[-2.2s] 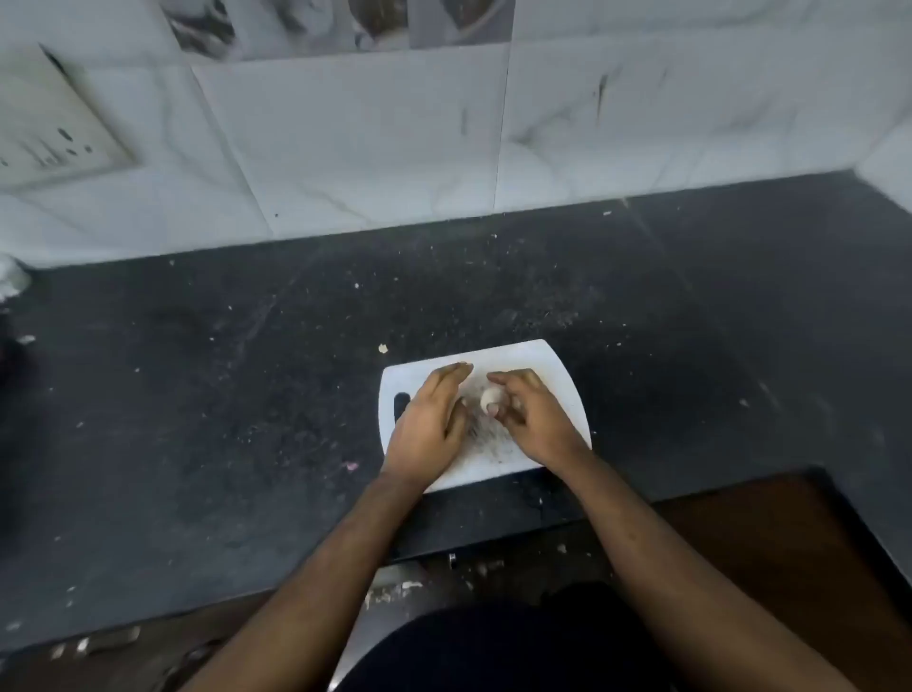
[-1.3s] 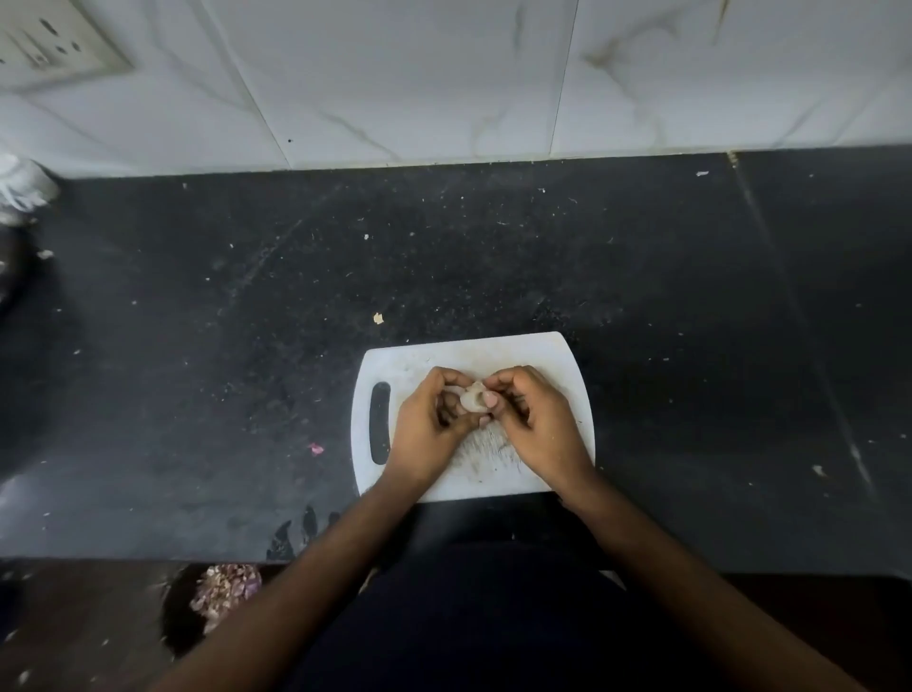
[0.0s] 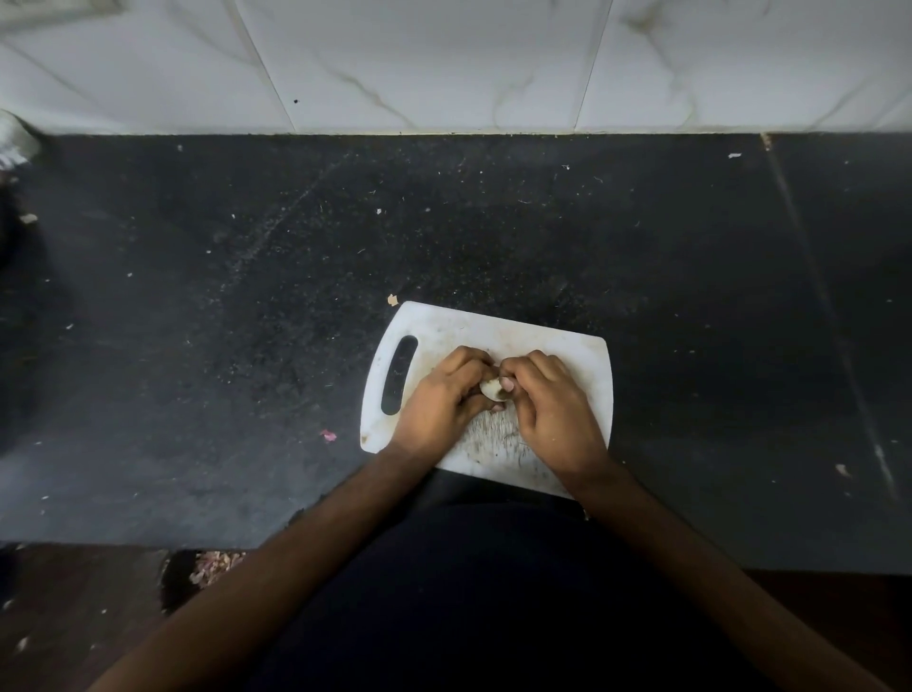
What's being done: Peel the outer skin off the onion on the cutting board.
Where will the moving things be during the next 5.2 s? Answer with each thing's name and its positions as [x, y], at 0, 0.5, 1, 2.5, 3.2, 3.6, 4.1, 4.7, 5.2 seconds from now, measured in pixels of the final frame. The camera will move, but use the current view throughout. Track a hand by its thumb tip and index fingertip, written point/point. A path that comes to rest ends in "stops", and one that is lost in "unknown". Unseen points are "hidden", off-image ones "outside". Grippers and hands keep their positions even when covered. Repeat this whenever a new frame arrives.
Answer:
small red onion: [493, 387] [490, 380] [493, 376] [491, 392] [490, 396] [477, 396] stops
left hand: [495, 393]/[488, 381] [483, 394]/[484, 373] [494, 391]/[487, 368] [500, 403]/[503, 368] [500, 409]/[488, 384] [477, 411]/[462, 392] [488, 416]/[482, 382] [491, 413]/[474, 393] [481, 411]/[479, 387]
right hand: [520, 388]/[504, 373] [524, 403]/[510, 402] [528, 375]/[514, 365] [509, 403]/[505, 394] [504, 402]/[517, 402] [523, 397]/[529, 388] [490, 399]/[491, 389] [487, 406]/[502, 408] [531, 387]/[516, 358]

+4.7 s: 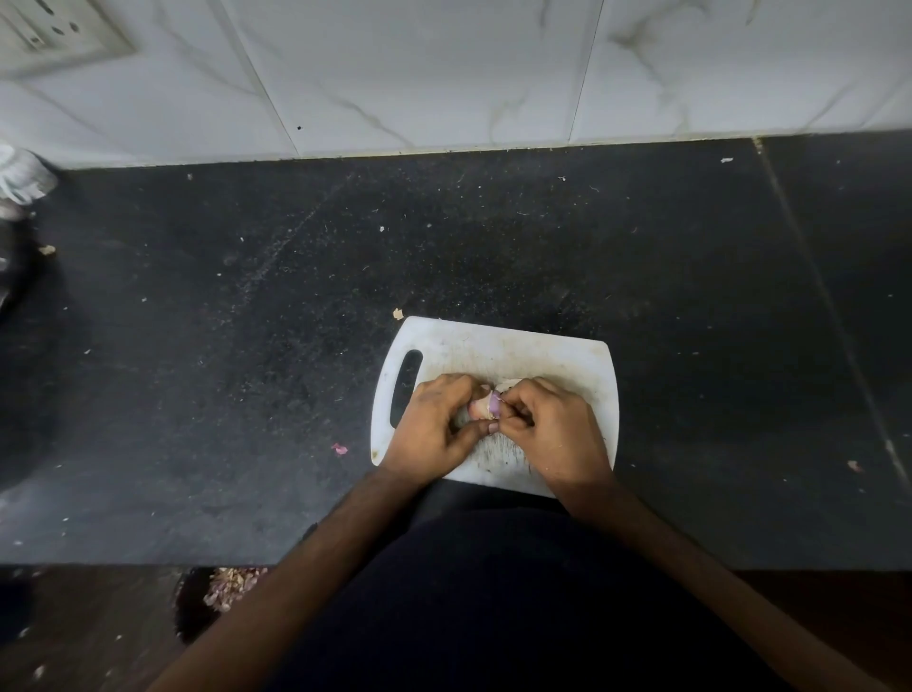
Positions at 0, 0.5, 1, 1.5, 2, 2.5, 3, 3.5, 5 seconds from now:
left hand: [499, 421]/[481, 402] [488, 420]/[486, 395] [493, 419]/[489, 382] [501, 420]/[491, 390] [496, 428]/[488, 390] [494, 419]/[498, 389] [495, 415]/[494, 389] stops
right hand: [494, 414]/[509, 415] [537, 394]/[521, 366] [500, 411]/[495, 402] [501, 418]/[507, 415] [530, 399]/[515, 383] [515, 416]/[508, 406] [502, 410]/[510, 404] [493, 400]/[507, 406] [513, 413]/[502, 387]

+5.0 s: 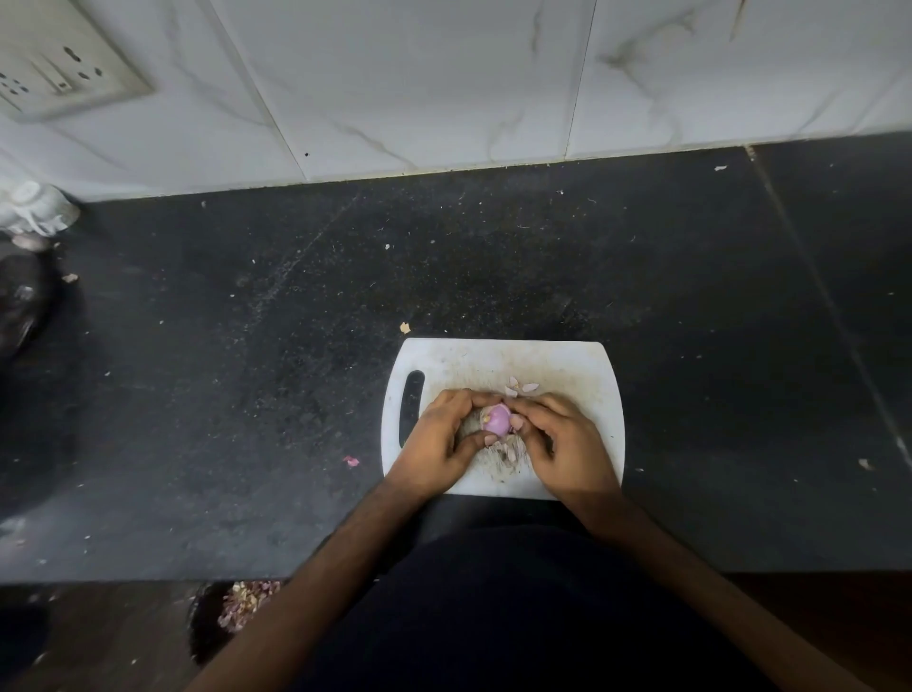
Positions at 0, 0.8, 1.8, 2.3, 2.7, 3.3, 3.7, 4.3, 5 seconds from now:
left hand: [494, 429]/[495, 399] [499, 445]/[487, 414] [494, 430]/[484, 405] [490, 431]/[485, 419] [489, 431]/[489, 417] [487, 429]/[487, 415] [486, 431]/[491, 423] [494, 439]/[489, 434] [502, 449]/[493, 417]
right hand: [521, 421]/[509, 395] [512, 416]/[508, 407] [502, 417]/[493, 393] [509, 428]/[502, 408] [499, 424]/[509, 415] [516, 415]/[499, 390] [512, 423]/[504, 407] [510, 420]/[511, 409] [520, 410]/[520, 397]

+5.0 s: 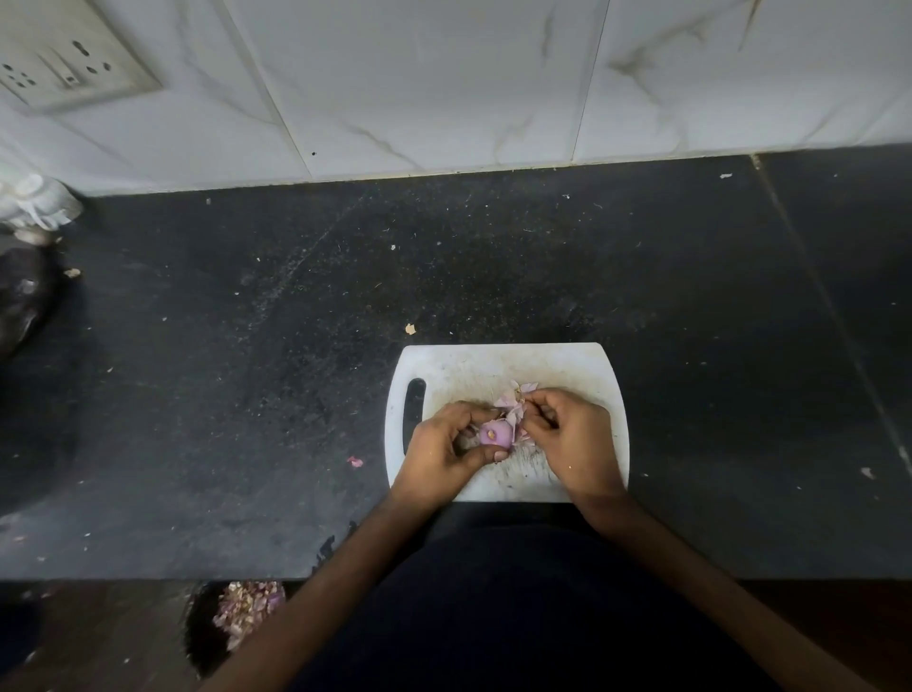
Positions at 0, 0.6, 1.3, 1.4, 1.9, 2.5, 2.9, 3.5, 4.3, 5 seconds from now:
left hand: [507, 452]/[498, 420] [490, 428]/[491, 395] [488, 427]/[493, 392] [496, 429]/[500, 392] [494, 431]/[491, 394] [490, 433]/[492, 401] [484, 430]/[489, 398] [491, 430]/[493, 400] [497, 441]/[489, 403] [492, 430]/[491, 393]
right hand: [525, 413]/[525, 400] [522, 418]/[505, 392] [519, 415]/[511, 403] [516, 421]/[511, 408] [535, 413]/[518, 393] [509, 420]/[503, 399] [513, 426]/[505, 396] [516, 417]/[505, 396] [533, 406]/[524, 402] [516, 418]/[512, 408]

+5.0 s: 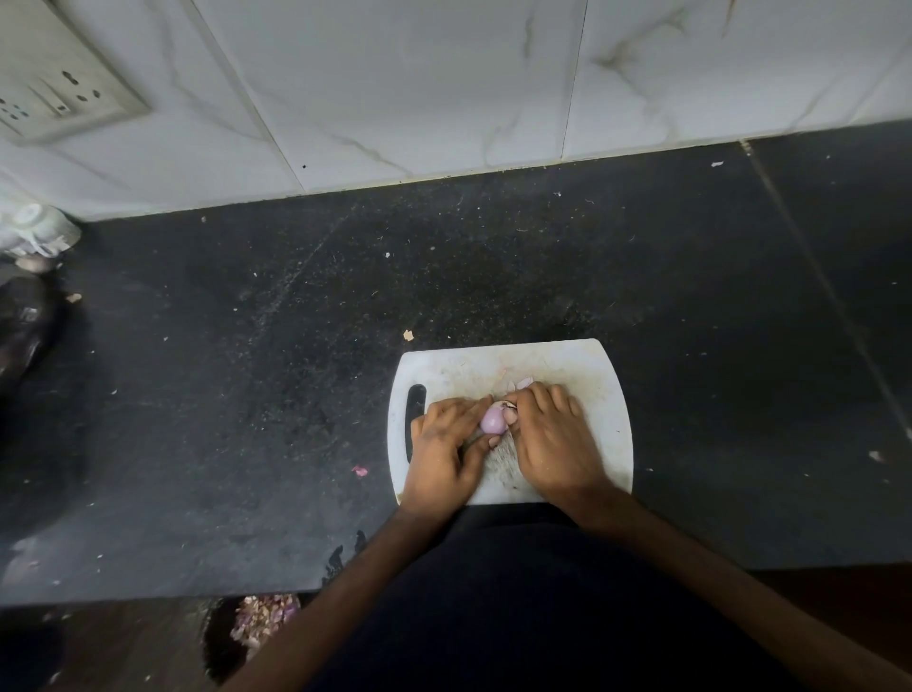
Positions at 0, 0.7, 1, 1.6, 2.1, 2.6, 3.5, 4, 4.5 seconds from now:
small red onion: [494, 418] [493, 416] [513, 418] [485, 423] [492, 435] stops
left hand: [495, 432]/[491, 395] [488, 431]/[490, 409] [499, 447]/[496, 400] [505, 439]/[491, 405] [508, 441]/[492, 428] [514, 450]/[494, 430] [508, 444]/[494, 418] [508, 438]/[497, 406] [509, 444]/[497, 418]
right hand: [518, 419]/[514, 409] [523, 403]/[523, 402] [533, 393]/[528, 399] [535, 413]/[514, 376] [499, 429]/[509, 427] [515, 409]/[508, 412] [519, 431]/[525, 439] [535, 419]/[514, 395] [516, 422]/[515, 422]

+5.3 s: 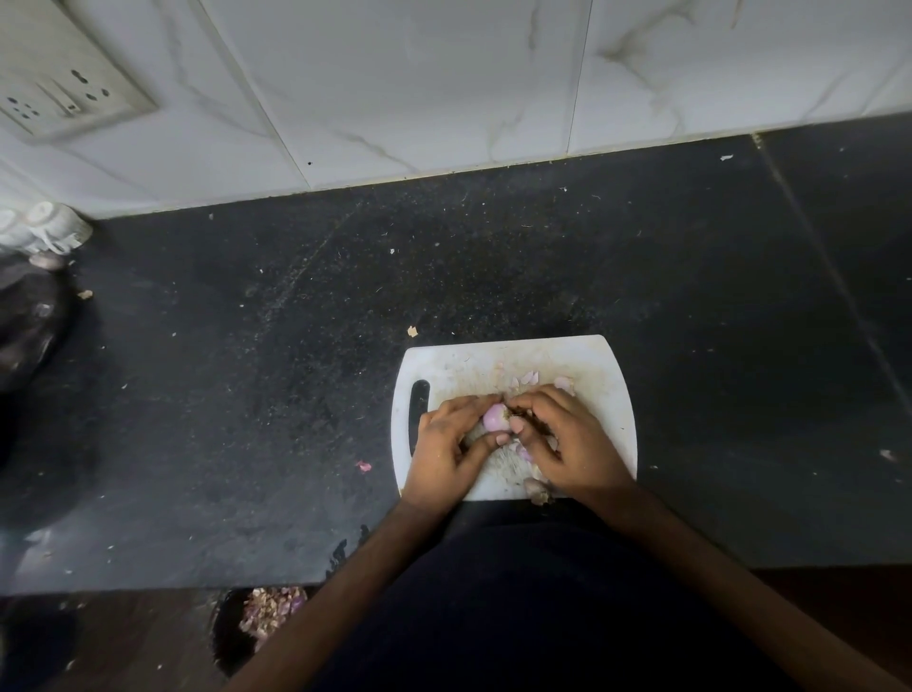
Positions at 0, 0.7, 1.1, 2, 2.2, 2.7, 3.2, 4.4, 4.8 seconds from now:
left hand: [506, 429]/[501, 392] [508, 440]/[499, 408] [506, 439]/[480, 400] [514, 449]/[489, 387] [503, 439]/[484, 391] [501, 433]/[500, 405] [505, 429]/[506, 396] [510, 431]/[508, 398] [499, 435]/[476, 392]
right hand: [520, 418]/[510, 404] [539, 394]/[537, 404] [516, 422]/[511, 420] [503, 432]/[494, 404] [513, 421]/[506, 410] [511, 427]/[508, 417] [533, 433]/[514, 424] [520, 416]/[521, 419] [525, 420]/[512, 407]

